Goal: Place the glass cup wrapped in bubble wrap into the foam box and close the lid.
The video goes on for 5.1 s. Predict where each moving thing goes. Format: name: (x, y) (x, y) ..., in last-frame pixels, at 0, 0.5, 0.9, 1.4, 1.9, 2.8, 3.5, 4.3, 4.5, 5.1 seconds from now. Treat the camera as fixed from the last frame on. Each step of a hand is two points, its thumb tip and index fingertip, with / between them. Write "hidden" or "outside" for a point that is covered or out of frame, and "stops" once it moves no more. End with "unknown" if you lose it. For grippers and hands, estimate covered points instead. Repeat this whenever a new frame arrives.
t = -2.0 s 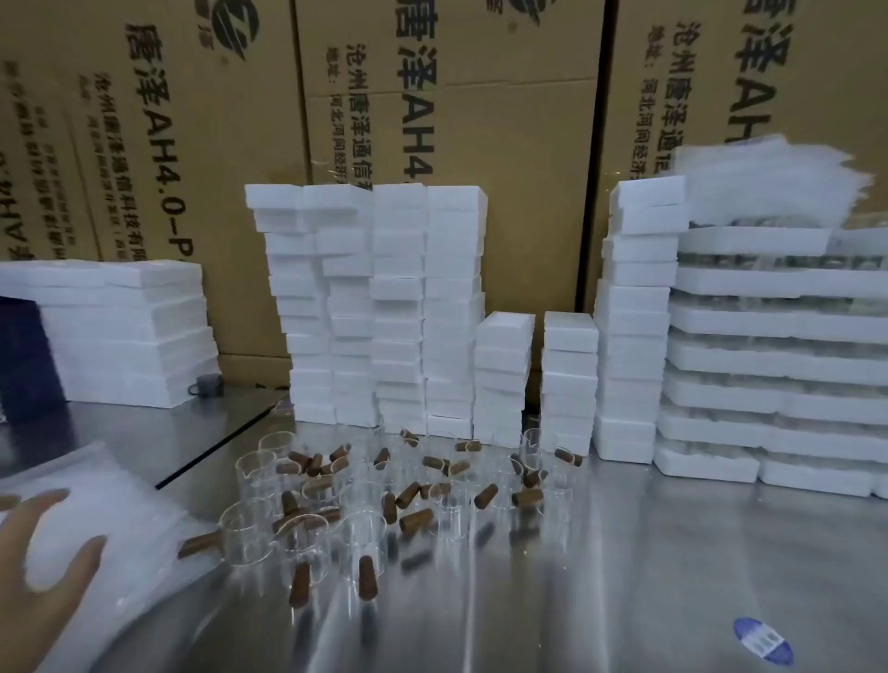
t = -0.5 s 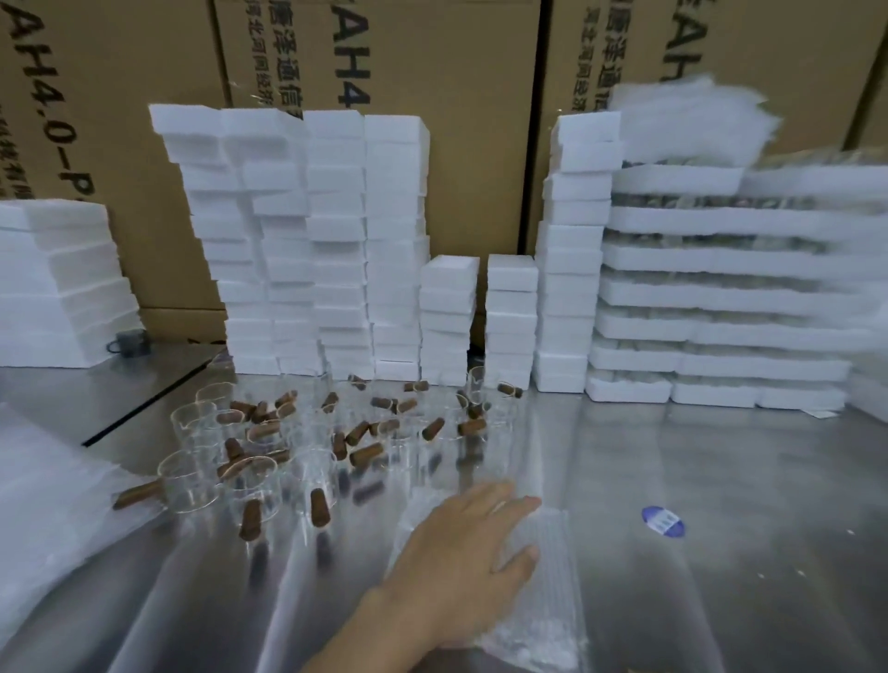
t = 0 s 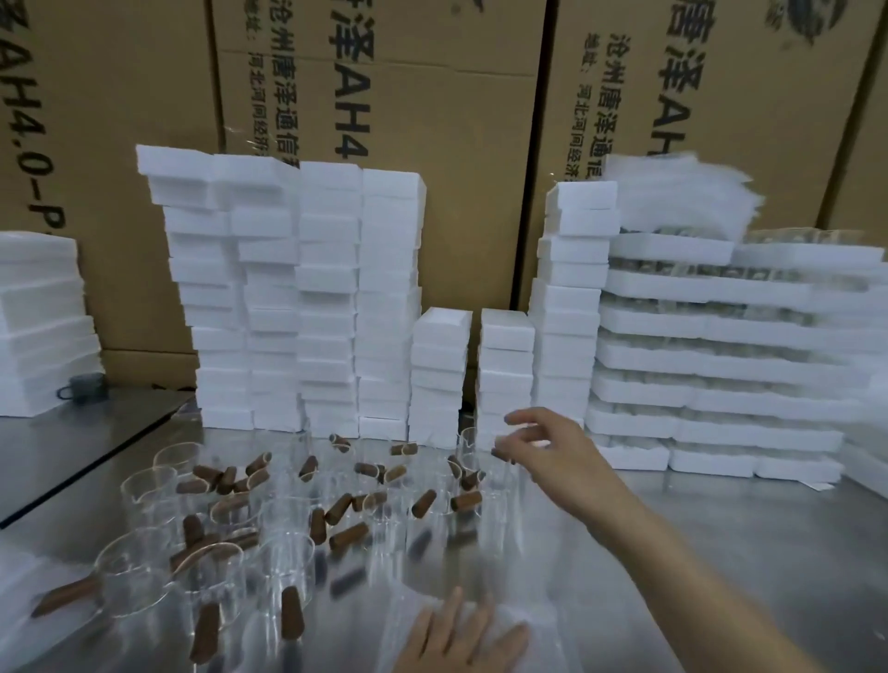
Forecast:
glass cup with wooden handle: (383, 522) (383, 522) (383, 522) (383, 522) (383, 522) (383, 522) (384, 525) (535, 554) (560, 530) (521, 530)
white foam box base: (441, 327) hidden hidden hidden (622, 570) (627, 589) (684, 669) stops
white foam box lid: (438, 357) hidden hidden hidden (607, 615) (613, 639) outside stops

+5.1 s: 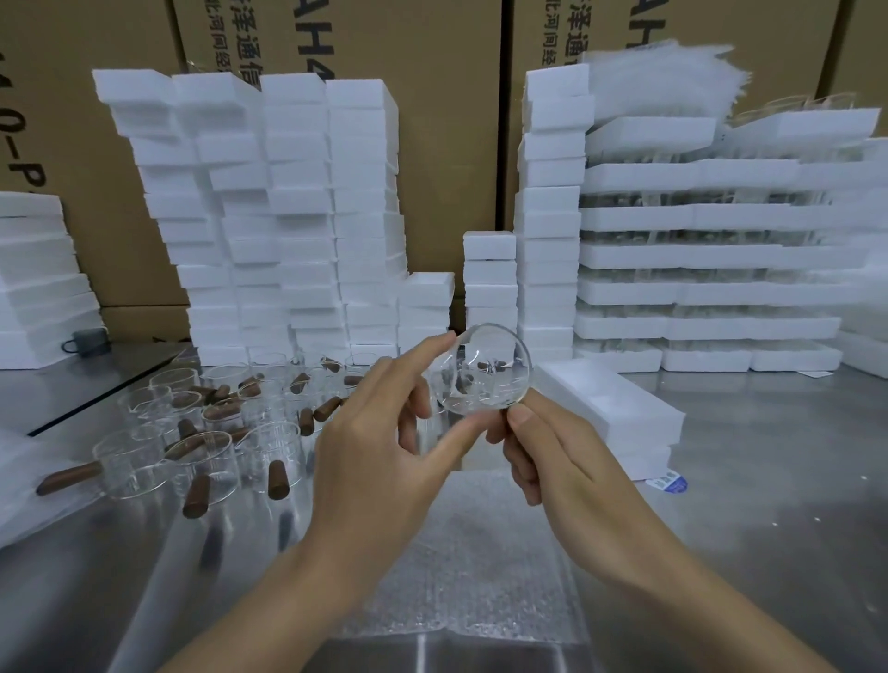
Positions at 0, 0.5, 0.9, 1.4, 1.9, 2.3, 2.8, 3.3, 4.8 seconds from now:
glass cup with wooden handle: (484, 369) (452, 363) (480, 360) (493, 339) (487, 388) (493, 389) (486, 397) (483, 400) (564, 354)
left hand: (489, 415)/(450, 330) (474, 408)/(431, 326) (504, 427)/(437, 323) (494, 433)/(446, 319) (481, 388)/(455, 360) (455, 397)/(489, 410) (453, 397)/(494, 423) (434, 390)/(484, 419) (413, 404)/(450, 424)
right hand: (514, 403)/(504, 451) (496, 415)/(493, 397) (528, 381)/(514, 388) (534, 375)/(494, 404) (527, 398)/(537, 357) (495, 433)/(521, 350) (489, 436)/(511, 362) (485, 440)/(508, 358) (606, 386)/(593, 391)

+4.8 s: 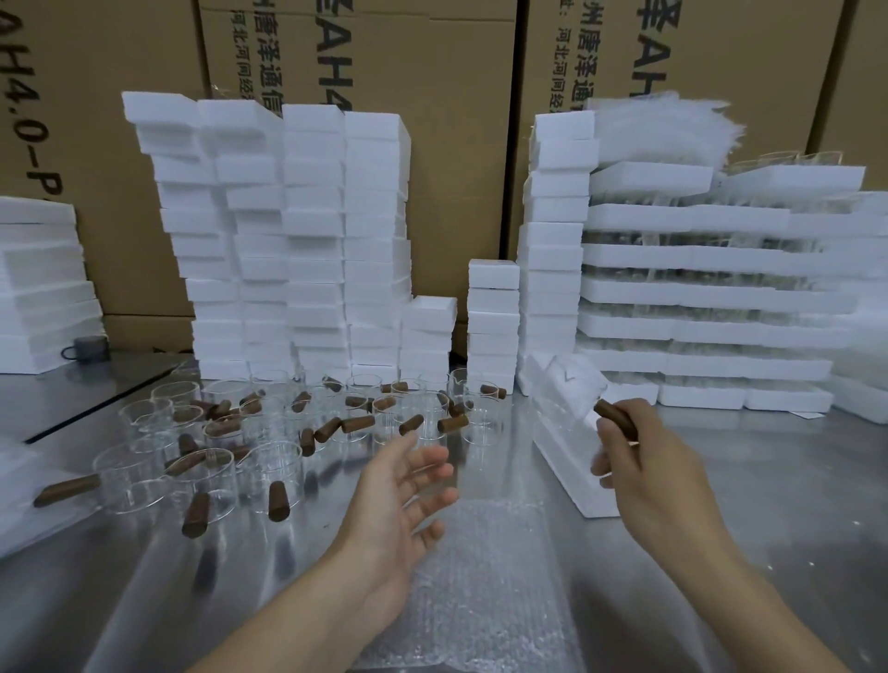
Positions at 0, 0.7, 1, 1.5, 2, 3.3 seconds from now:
clear bubble wrap bag: (475, 590) (475, 590) (475, 590) (475, 590) (460, 581) (428, 539)
glass cup with wooden handle: (566, 387) (452, 421) (541, 382) (554, 373) (555, 377) (514, 390)
white foam box base: (576, 441) (427, 451) (444, 464) (470, 447) (518, 487) (518, 487)
left hand: (417, 431)/(453, 452) (383, 403)/(445, 415) (425, 411)/(447, 426) (443, 428)/(475, 446) (481, 545)/(464, 531) (464, 532)/(453, 534)
right hand: (607, 421)/(594, 426) (488, 462)/(472, 480) (534, 432)/(504, 443) (543, 424)/(519, 422) (545, 428)/(527, 427) (545, 429)/(526, 429)

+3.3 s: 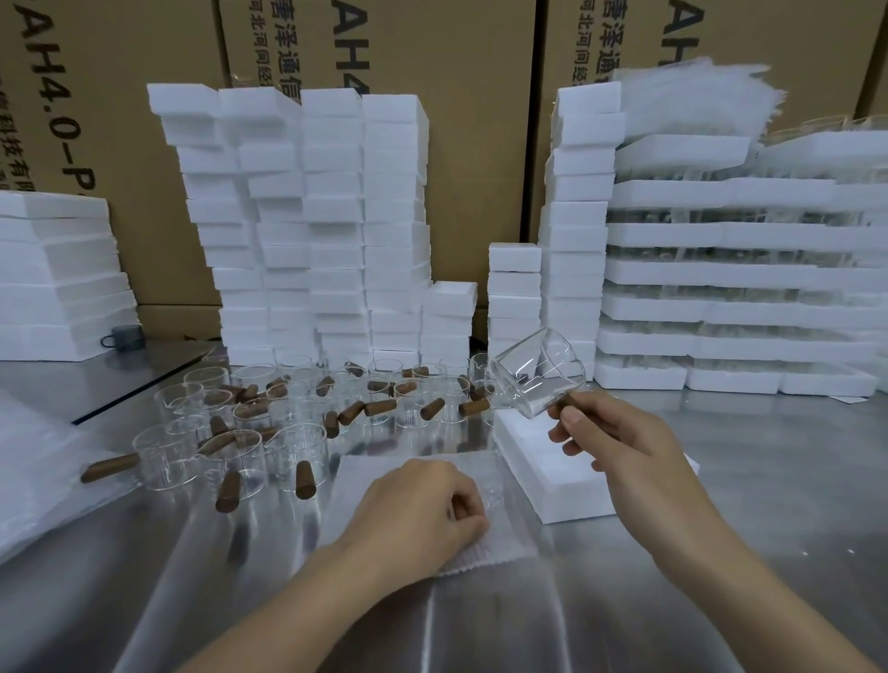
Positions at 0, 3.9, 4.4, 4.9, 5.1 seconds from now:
clear bubble wrap bag: (451, 516) (551, 447) (511, 437) (519, 435) (519, 439)
glass cup with wooden handle: (537, 372) (486, 416) (471, 418) (490, 431) (500, 429)
left hand: (486, 512)/(476, 515) (490, 395)/(489, 384) (460, 377)/(473, 384) (481, 391)/(505, 398) (489, 385)/(521, 399)

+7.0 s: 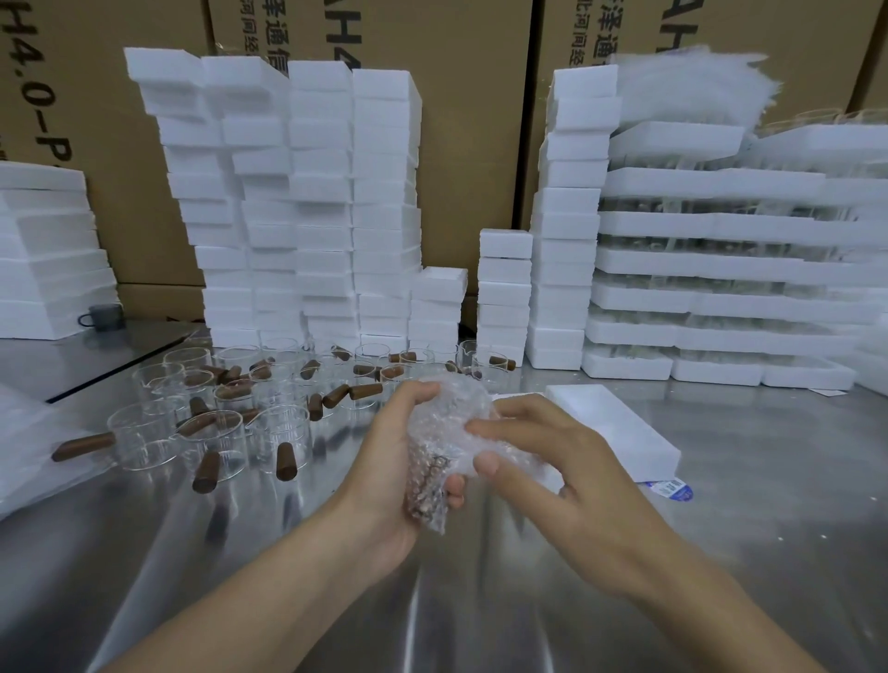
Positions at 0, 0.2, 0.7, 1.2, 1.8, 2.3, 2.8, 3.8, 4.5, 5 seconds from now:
clear bubble wrap bag: (455, 441) (461, 442) (451, 454) (456, 452) (471, 447) (410, 380) (453, 413) (465, 451) stops
glass cup with wooden handle: (447, 430) (452, 431) (451, 436) (459, 429) (470, 425) (404, 393) (442, 413) (458, 450) stops
white foam box base: (534, 416) (534, 416) (534, 416) (534, 416) (534, 416) (516, 447) (475, 480) (481, 495) stops
white foam box lid: (620, 430) (620, 430) (620, 430) (620, 430) (620, 430) (620, 430) (620, 430) (568, 419) (500, 399) (475, 379)
left hand: (451, 385)/(478, 415) (472, 381)/(480, 390) (466, 375)/(502, 416) (478, 383)/(487, 395) (494, 417)/(482, 390) (411, 355)/(413, 362) (465, 427)/(445, 371) (449, 413)/(439, 363) (464, 417)/(414, 335) (419, 366)/(391, 342)
right hand: (477, 457)/(458, 439) (486, 442)/(483, 416) (483, 449)/(450, 430) (473, 472)/(451, 451) (488, 443)/(466, 428) (509, 475)/(533, 470) (535, 494)/(542, 502) (561, 439)/(559, 428) (598, 386)/(582, 419) (558, 391)/(577, 358)

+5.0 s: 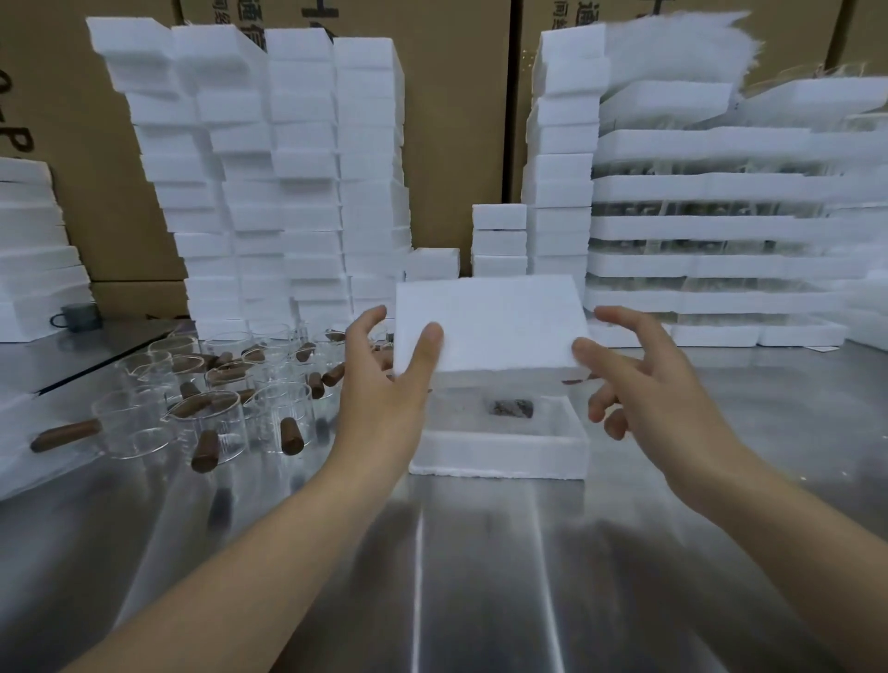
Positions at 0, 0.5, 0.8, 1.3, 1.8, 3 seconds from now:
white foam box lid: (490, 330) (501, 385) (502, 390) (507, 396) stops
left hand: (430, 320)/(397, 301) (410, 357)/(427, 360) (411, 374)/(430, 378) (422, 373)/(438, 339) (421, 374)/(420, 342) (418, 374)/(421, 362)
right hand: (578, 336)/(594, 303) (577, 367)/(575, 361) (580, 375)/(572, 362) (579, 384)/(564, 354) (573, 380)/(558, 371) (555, 465)/(562, 381)

